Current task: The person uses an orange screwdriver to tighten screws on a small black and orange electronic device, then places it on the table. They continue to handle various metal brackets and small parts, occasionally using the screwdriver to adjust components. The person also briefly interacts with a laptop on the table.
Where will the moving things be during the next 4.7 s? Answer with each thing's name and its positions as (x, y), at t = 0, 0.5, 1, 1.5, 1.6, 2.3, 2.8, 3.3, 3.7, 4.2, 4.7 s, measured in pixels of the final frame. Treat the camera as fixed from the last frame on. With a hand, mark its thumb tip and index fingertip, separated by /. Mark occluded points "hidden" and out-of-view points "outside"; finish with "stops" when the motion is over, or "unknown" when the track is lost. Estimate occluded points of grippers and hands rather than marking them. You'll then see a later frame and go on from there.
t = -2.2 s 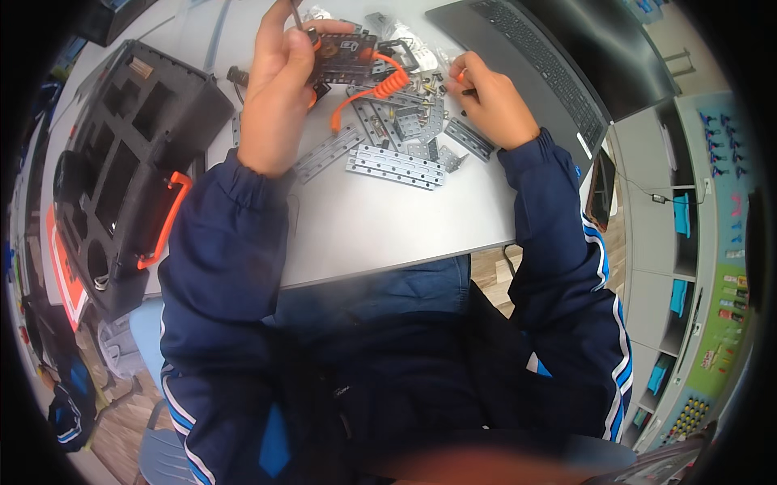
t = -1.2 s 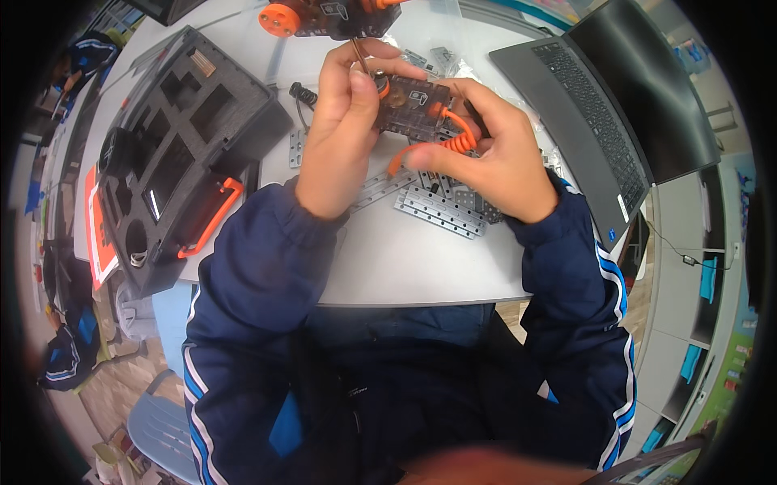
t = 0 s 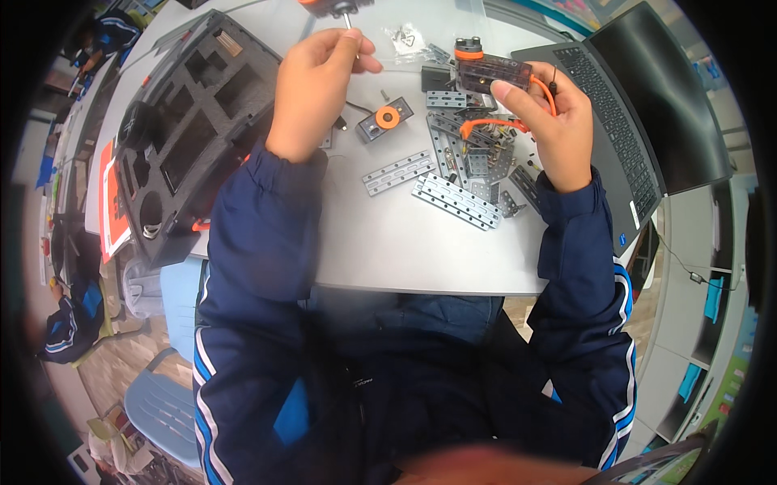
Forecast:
black motor module with orange ring and coiled orange cable: (492, 73) (478, 78) (491, 63) (409, 28) (322, 10) (289, 24) (279, 23) (278, 20) (267, 17) (277, 30) (271, 29)
black motor module with orange disc and metal shaft: (336, 6) (362, 17) (370, 38) stops
thin black screwdriver: (554, 86) (539, 88) (550, 80) (531, 68) (509, 80) (396, 150) (409, 149) stops
small black round hub: (467, 45) (454, 54) (472, 32) hidden hidden hidden hidden hidden hidden outside outside
left hand: (356, 32)/(368, 50) (365, 37)/(373, 51) (372, 34)/(345, 38) (370, 28)/outside (236, 14)/outside (234, 19)/outside (200, 41)/outside (201, 40)/outside (194, 39)/outside (203, 35)/(307, 3) (200, 37)/(301, 3)
right hand: (490, 88)/(502, 81) (487, 98)/(485, 81) (507, 78)/(496, 68) (508, 88)/(484, 74) (486, 102)/(467, 84) (406, 151)/(403, 144) (487, 104)/(486, 97) (425, 75)/(417, 69) (554, 36)/(537, 40) (546, 132)/(552, 124) (548, 126)/(555, 125)

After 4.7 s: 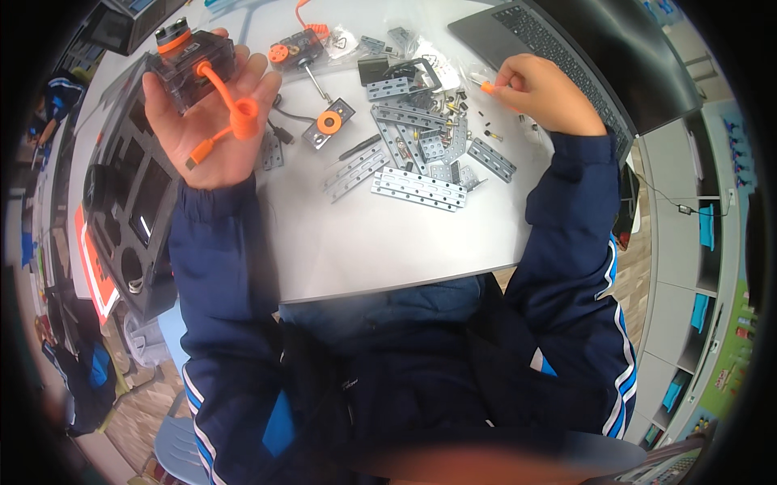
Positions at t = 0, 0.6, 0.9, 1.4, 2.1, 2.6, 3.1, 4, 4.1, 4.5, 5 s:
black motor module with orange ring and coiled orange cable: (194, 67) (297, 82) (320, 85) (319, 84) (327, 82) (330, 78) (338, 96) (332, 87) (334, 88) stops
orange screwdriver: (489, 89) (476, 28) (443, 58) (435, 68) (445, 73) (440, 79) (454, 113) (425, 78) (429, 77) (429, 81) (435, 80)
small black round hub: (171, 32) (287, 32) (353, 53) (358, 55) (370, 60) (373, 61) (388, 93) (367, 70) (371, 70) (373, 70) (378, 70)
left hand: (130, 93)/(215, 34) (255, 75)/(319, 43) (319, 87)/(328, 54) (335, 98)/(330, 49) (345, 101)/(341, 54) (350, 104)/(340, 44) (341, 139)/(340, 70) (344, 87)/(330, 99) (349, 89)/(339, 93) (350, 93)/(334, 79) (352, 93)/(337, 74)
right hand: (500, 91)/(507, 88) (487, 38)/(460, 31) (450, 68)/(439, 66) (443, 68)/(427, 81) (453, 61)/(439, 84) (447, 58)/(432, 102) (446, 88)/(461, 152) (419, 82)/(423, 74) (424, 82)/(427, 70) stops

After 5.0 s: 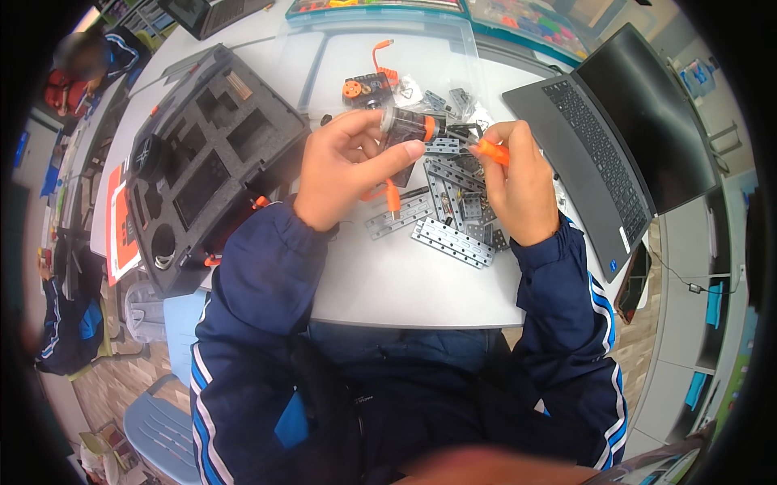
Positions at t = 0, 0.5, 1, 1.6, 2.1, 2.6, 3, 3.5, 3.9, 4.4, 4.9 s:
black motor module with orange ring and coiled orange cable: (404, 138) (399, 133) (401, 134) (401, 135) (389, 123) (382, 116) (385, 118) (386, 119) (404, 139) (405, 141) (410, 153)
orange screwdriver: (488, 149) (483, 144) (484, 149) (476, 148) (475, 148) (474, 152) (476, 154) (492, 156) (507, 171) (515, 175) (507, 199)
small black round hub: (441, 129) (435, 124) (436, 126) (437, 127) (421, 116) (413, 105) (415, 107) (417, 110) (441, 129) (443, 131) (446, 168)
left hand: (416, 145)/(403, 123) (415, 144)/(403, 125) (416, 146)/(404, 123) (416, 146)/(406, 124) (397, 122)/(396, 127) (392, 114)/(392, 121) (394, 115)/(393, 122) (397, 117)/(393, 121) (407, 137)/(411, 137) (410, 148)/(421, 123) (411, 184)/(434, 125)
right hand: (477, 149)/(484, 136) (472, 153)/(482, 140) (468, 153)/(479, 138) (486, 160)/(451, 127) (493, 154)/(458, 126) (519, 167)/(482, 150) (516, 171)/(483, 155) (489, 163)/(479, 144) (477, 159)/(475, 145) (480, 160)/(474, 161) (485, 170)/(470, 198)

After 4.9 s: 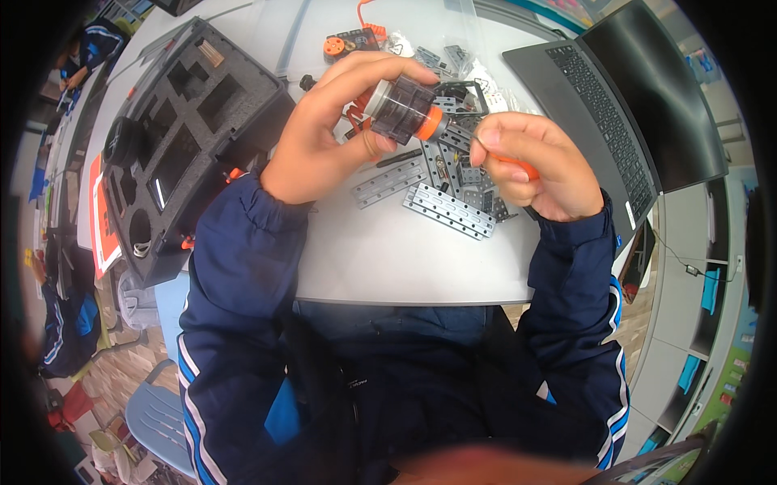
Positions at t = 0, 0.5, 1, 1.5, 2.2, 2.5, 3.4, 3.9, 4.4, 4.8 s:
black motor module with orange ring and coiled orange cable: (399, 110) (395, 102) (389, 97) (389, 96) (413, 117) (413, 118) (414, 121) (412, 118) (413, 119) (395, 98)
orange screwdriver: (512, 165) (470, 118) (487, 114) (492, 116) (497, 138) (495, 140) (499, 136) (496, 136) (495, 134) (499, 130)
small black round hub: (442, 127) (437, 95) (429, 84) (429, 83) (451, 110) (451, 112) (453, 114) (451, 111) (453, 111) (427, 124)
left hand: (401, 146)/(427, 79) (404, 112)/(410, 78) (406, 99)/(395, 87) (404, 99)/(397, 86) (425, 129)/(409, 109) (424, 131)/(403, 121) (428, 134)/(408, 127) (425, 132)/(393, 136) (427, 131)/(397, 137) (410, 103)/(406, 95)
right hand: (487, 131)/(470, 162) (470, 127)/(468, 116) (470, 113)/(476, 99) (473, 115)/(481, 98) (461, 129)/(461, 115) (465, 134)/(462, 117) (456, 132)/(464, 116) (457, 127)/(462, 117) (454, 129)/(463, 120) (461, 120)/(469, 113)

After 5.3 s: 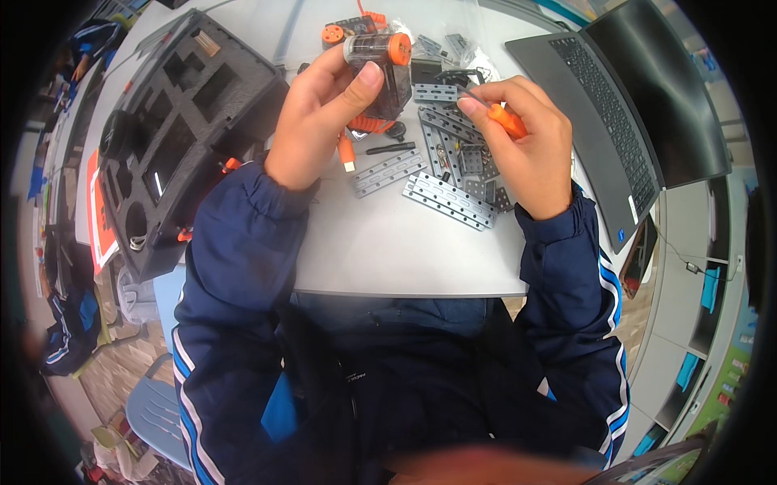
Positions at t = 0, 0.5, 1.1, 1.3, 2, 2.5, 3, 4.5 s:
black motor module with orange ring and coiled orange cable: (381, 75) (382, 69) (250, 41) (201, 38) (271, 8) hidden hidden (281, 32)
black motor module with orange disc and metal shaft: (347, 30) (347, 30) (347, 30) (347, 30) (347, 30) (347, 30) outside (371, 29)
orange screwdriver: (504, 119) (512, 115) (518, 111) (516, 110) (506, 111) (502, 107) (502, 106) (507, 79)
left hand: (379, 68)/(394, 53) (386, 83)/(391, 37) (266, 64)/(240, 1) (205, 62)/(177, 25) (260, 26)/outside (314, 20)/outside (376, 12)/outside (373, 29)/(383, 2)
right hand: (466, 106)/(476, 99) (473, 102)/(483, 95) (481, 95)/(492, 91) (478, 95)/(488, 90) (474, 100)/(482, 92) (476, 97)/(485, 92) (477, 97)/(484, 90) (501, 83)/(486, 59)

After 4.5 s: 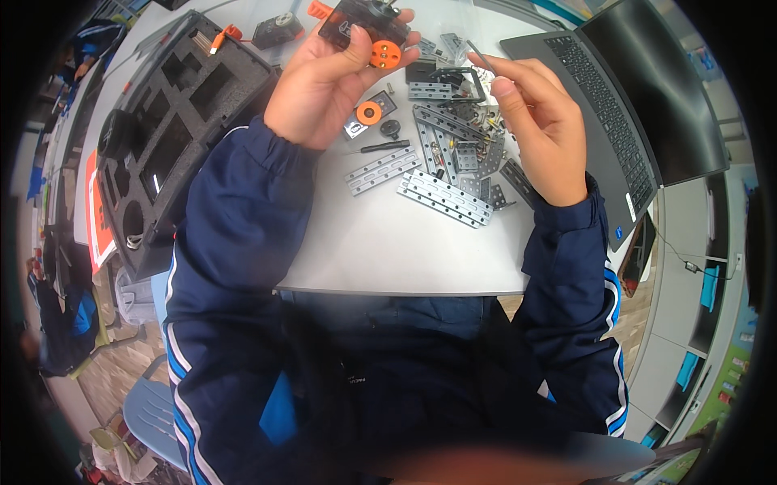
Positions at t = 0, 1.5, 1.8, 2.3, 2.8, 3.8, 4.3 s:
black motor module with orange disc and metal shaft: (364, 27) (398, 51) (398, 53) (398, 47) (389, 47) (396, 58) (400, 62)
orange screwdriver: (500, 75) (508, 92) (506, 92) (497, 96) (495, 84) (493, 91) (501, 93)
left hand: (367, 27)/(377, 2) (378, 87)/(388, 22) (378, 90)/(389, 27) (392, 77)/(394, 24) (388, 59)/(388, 31) (398, 67)/(397, 43) (402, 70)/(400, 46)
right hand: (494, 79)/(480, 56) (482, 88)/(492, 76) (477, 87)/(496, 75) (481, 92)/(479, 77) (499, 79)/(495, 59) (483, 89)/(481, 65) (486, 87)/(485, 68)

